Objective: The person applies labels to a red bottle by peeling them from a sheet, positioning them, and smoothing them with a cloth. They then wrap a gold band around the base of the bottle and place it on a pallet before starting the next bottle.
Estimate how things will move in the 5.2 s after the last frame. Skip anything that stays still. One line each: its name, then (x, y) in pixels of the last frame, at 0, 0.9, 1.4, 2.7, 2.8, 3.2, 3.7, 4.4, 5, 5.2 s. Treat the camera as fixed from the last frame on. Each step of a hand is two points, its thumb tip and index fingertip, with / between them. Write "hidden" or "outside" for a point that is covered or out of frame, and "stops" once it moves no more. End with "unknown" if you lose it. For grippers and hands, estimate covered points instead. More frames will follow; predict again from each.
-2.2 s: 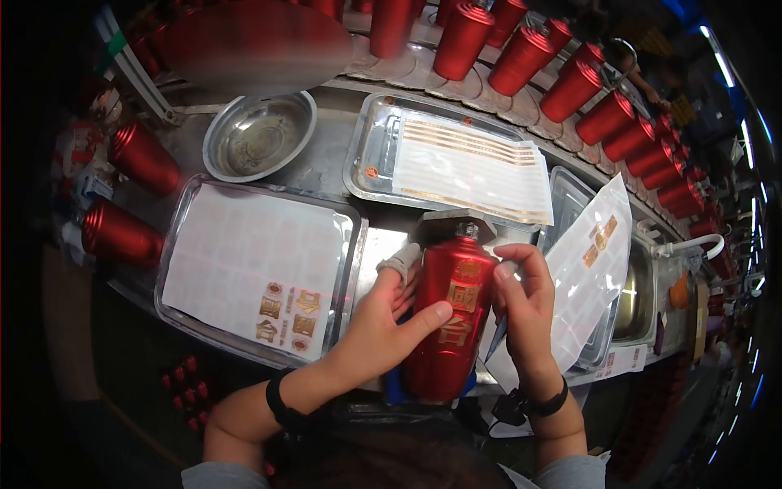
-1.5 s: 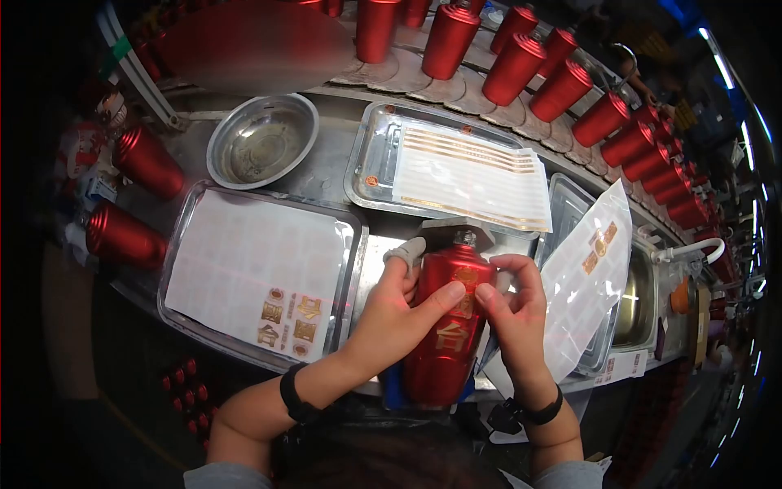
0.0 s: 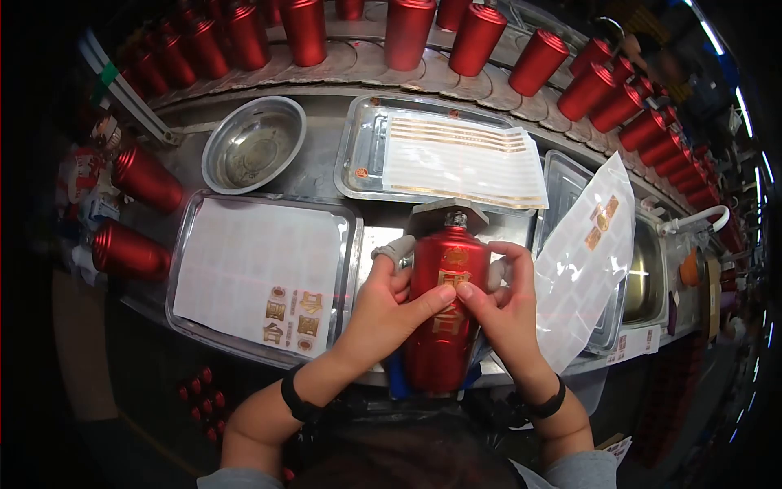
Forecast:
red bottle with gold characters: (446, 306) (446, 286) (444, 276) (449, 265) (447, 264) (451, 266) (451, 270) (456, 275) (459, 282) (460, 285)
dark blue scraper card: hidden hidden hidden (487, 322) (485, 321) hidden hidden hidden hidden (519, 314)
left hand: (448, 291)/(419, 245) (441, 298)/(418, 248) (440, 287)/(419, 246) (439, 278)/(418, 234) (436, 276)/(417, 233) (444, 281)/(422, 234) (447, 281)/(422, 236) (463, 267)/(436, 236) (463, 252)/(438, 227) (463, 286)/(433, 244)
right hand: (459, 280)/(491, 242) (477, 278)/(487, 242) (469, 267)/(485, 231) (471, 275)/(492, 226) (467, 278)/(490, 226) (467, 278)/(494, 225) (457, 277)/(495, 224) (467, 275)/(498, 229) (479, 258)/(502, 230) (517, 249)/(511, 243)

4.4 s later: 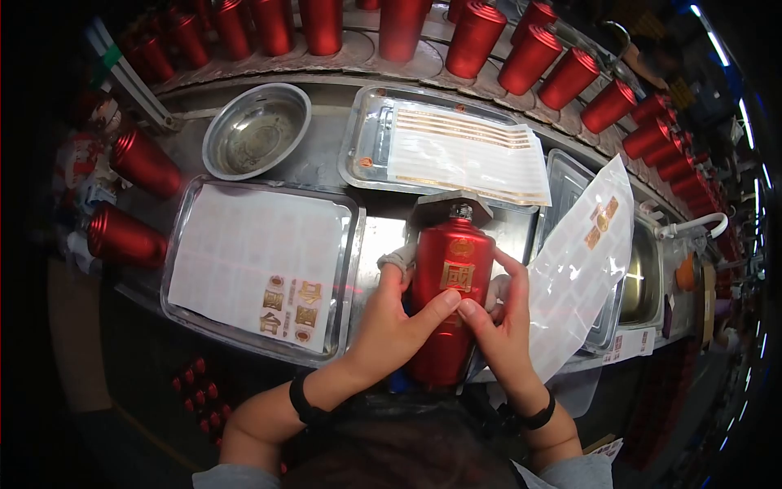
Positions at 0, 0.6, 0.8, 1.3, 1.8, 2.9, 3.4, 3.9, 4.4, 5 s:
red bottle with gold characters: (448, 301) (451, 308) (452, 312) (452, 315) (405, 307) (354, 279) (363, 278) (398, 284) (395, 287) (406, 290)
dark blue scraper card: hidden hidden (511, 340) (474, 336) (473, 224) (358, 332) (401, 337) (433, 347) (435, 356) (466, 296)
left hand: (455, 295)/(429, 257) (456, 280)/(432, 249) (454, 315)/(426, 265) (445, 347)/(419, 289) (402, 337)/(382, 273) (322, 286)/(331, 247) (360, 294)/(336, 231) (395, 297)/(366, 236) (407, 315)/(362, 242) (406, 318)/(370, 244)
right hand: (460, 301)/(495, 251) (472, 286)/(499, 254) (513, 276)/(508, 267) (463, 337)/(476, 317) (450, 231)/(465, 206) (356, 347)/(362, 312) (391, 277)/(409, 291) (423, 277)/(439, 293) (420, 301)/(438, 309) (458, 289)/(475, 273)

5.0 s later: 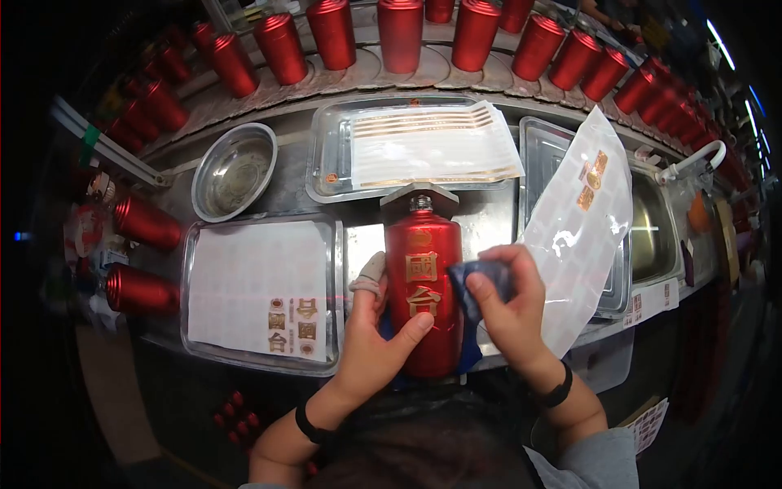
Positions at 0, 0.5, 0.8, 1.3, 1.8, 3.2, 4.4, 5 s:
red bottle with gold characters: (424, 291) (443, 292) (454, 293) (471, 295) (485, 298) (519, 292) (564, 302) (558, 305)
dark blue scraper card: (479, 284) (484, 298) (502, 293) (491, 327) (512, 268) (540, 359) (608, 311) (608, 313)
left hand: (430, 316)/(381, 256) (452, 335)/(398, 257) (453, 389)/(418, 280) (475, 366)/(428, 286) (490, 373)/(448, 291) (522, 370)/(513, 290) (576, 368)/(578, 330) (557, 365)/(554, 326)
right hand: (470, 279)/(483, 261) (498, 315)/(492, 309) (497, 313)/(500, 287) (502, 352)/(483, 346) (505, 272)/(505, 256) (541, 375)/(540, 372) (608, 306)/(611, 284) (602, 314)/(614, 290)

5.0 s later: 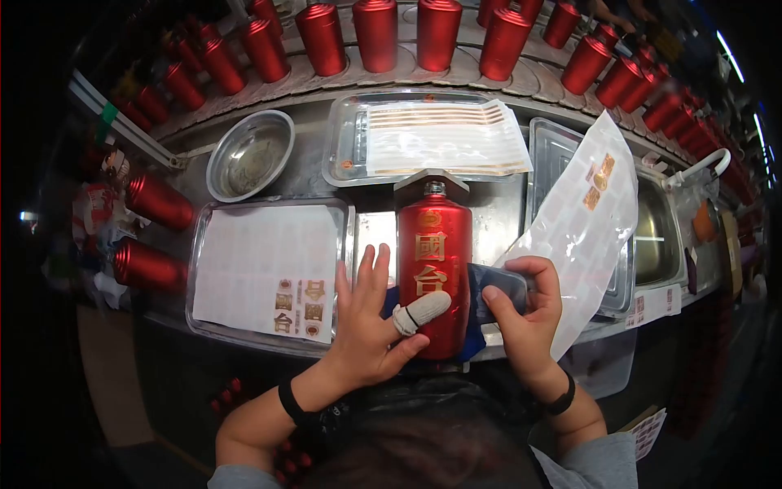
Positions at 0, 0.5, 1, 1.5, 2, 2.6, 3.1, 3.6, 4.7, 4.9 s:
dark blue scraper card: (497, 291) (495, 282) (497, 276) (466, 300) (605, 242) (599, 213) (606, 212) (604, 213) (596, 227) (592, 219)
left hand: (428, 339)/(433, 298) (409, 318)/(415, 278) (427, 252)/(433, 217) (442, 372)/(424, 292) (427, 355)/(415, 286) (433, 351)/(408, 275) stops
right hand: (488, 291)/(508, 266) (488, 280)/(512, 255) (487, 276)/(502, 254) (482, 326)/(473, 308) (598, 210)/(611, 214) (579, 193)/(600, 186) (591, 186)/(599, 184) (594, 182)/(599, 185) (586, 195)/(596, 197) (582, 185)/(594, 190)

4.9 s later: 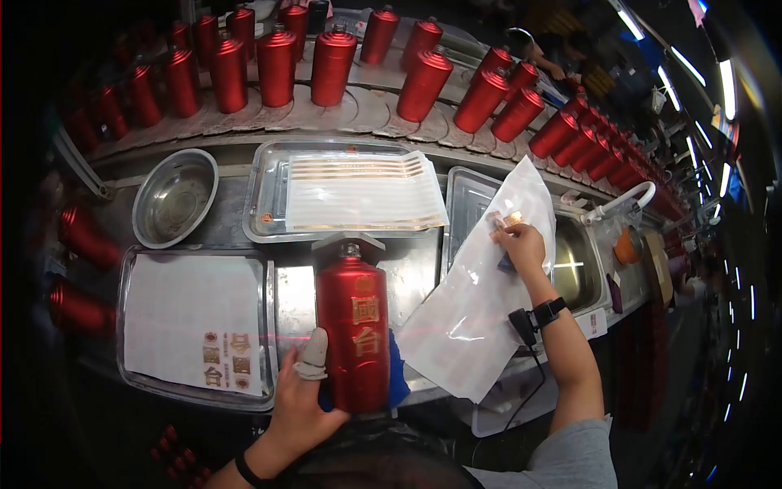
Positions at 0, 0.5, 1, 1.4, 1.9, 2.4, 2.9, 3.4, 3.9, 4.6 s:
dark blue scraper card: (506, 263) (547, 235) (575, 293) (567, 300) (548, 313) (444, 368) (451, 390) (476, 391) (473, 394) (463, 379)
clear label with round gold emblem: (507, 221) (531, 207) (564, 272) (555, 290) (585, 262) (361, 378) (361, 370) (372, 369) (386, 375) (372, 365)
left hand: (356, 400)/(324, 335) (355, 399)/(321, 332) (357, 399)/(317, 332) (359, 400)/(319, 333) (341, 413)/(288, 333) (313, 366)/(335, 310) (304, 370)/(303, 334) (314, 369)/(302, 324) (375, 404)/(375, 366) (387, 405)/(396, 391)
right hand: (496, 232)/(508, 235) (546, 204)/(544, 204) (566, 279)/(567, 280) (556, 295)/(558, 292) (595, 260)/(586, 257) (440, 386)/(390, 385) (408, 363)/(402, 361) (423, 364)/(422, 365) (409, 360)/(410, 364) (412, 347)/(416, 349)

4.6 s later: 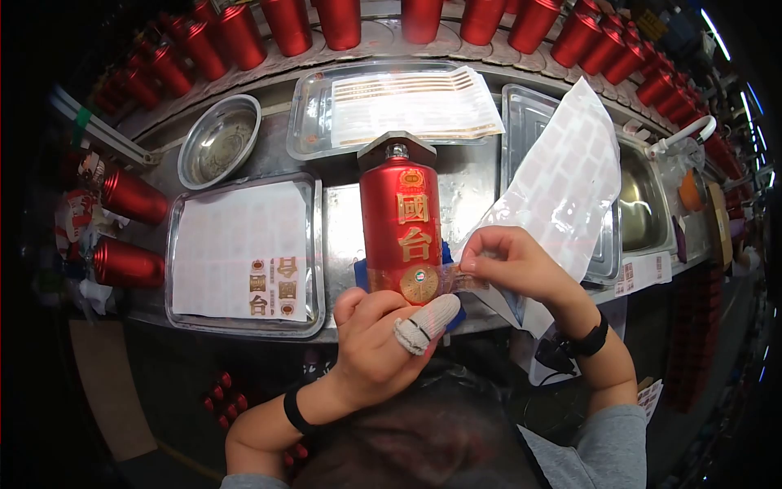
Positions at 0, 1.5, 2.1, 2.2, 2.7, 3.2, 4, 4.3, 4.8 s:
left hand: (431, 328)/(439, 311) (384, 284)/(361, 219) (388, 286)/(356, 220) (396, 289)/(357, 219) (394, 289)/(363, 222) (397, 291)/(368, 227) (399, 295)/(361, 226) (385, 281)/(363, 226) (398, 294)/(363, 228)
right hand: (462, 266)/(467, 268) (423, 288)/(443, 249) (423, 297)/(438, 249) (421, 300)/(439, 249) (431, 290)/(442, 247) (432, 287)/(440, 250) (419, 292)/(441, 251) (426, 281)/(442, 251) (434, 284)/(442, 249)

